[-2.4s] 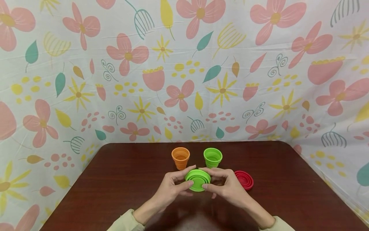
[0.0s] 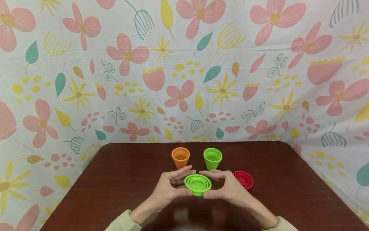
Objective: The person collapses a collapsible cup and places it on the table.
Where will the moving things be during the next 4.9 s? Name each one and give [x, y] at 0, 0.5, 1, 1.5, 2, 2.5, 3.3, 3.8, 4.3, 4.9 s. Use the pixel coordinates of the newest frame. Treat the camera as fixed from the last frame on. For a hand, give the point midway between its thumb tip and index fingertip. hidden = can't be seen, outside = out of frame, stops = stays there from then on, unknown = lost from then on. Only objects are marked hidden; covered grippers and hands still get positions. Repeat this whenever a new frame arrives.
left hand: [199, 179] [200, 180] [200, 181] [199, 181] [198, 181] [193, 180] [192, 182] [198, 184] stops
right hand: [207, 182] [207, 182] [205, 181] [204, 181] [201, 181] [198, 180] [206, 183] [207, 184] stops

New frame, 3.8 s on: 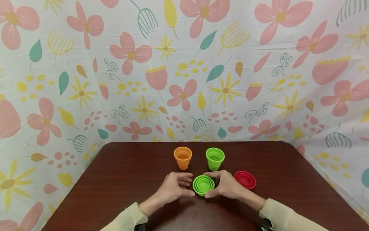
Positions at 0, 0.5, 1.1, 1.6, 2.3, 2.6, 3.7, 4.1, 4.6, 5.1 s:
left hand: [200, 184] [201, 184] [201, 184] [201, 184] [200, 184] [202, 188] [194, 181] [185, 170] [182, 159] [183, 155]
right hand: [210, 184] [210, 186] [211, 186] [212, 186] [214, 184] [212, 187] [207, 183] [203, 170] [197, 159] [196, 153]

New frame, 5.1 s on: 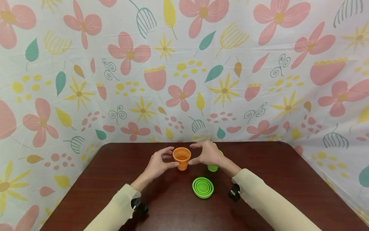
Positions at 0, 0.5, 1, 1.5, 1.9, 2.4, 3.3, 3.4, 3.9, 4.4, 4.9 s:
orange collapsible silicone cup: [182, 158] [182, 158] [180, 159] [180, 161] [180, 161] [182, 164] [190, 170] [190, 171] [192, 174] [193, 176] [195, 179]
left hand: [182, 155] [184, 155] [183, 157] [183, 159] [182, 158] [185, 160] [191, 166] [192, 167] [193, 170] [193, 170] [195, 172]
right hand: [195, 154] [192, 155] [190, 156] [190, 158] [189, 159] [192, 162] [199, 167] [200, 168] [202, 171] [204, 171] [206, 171]

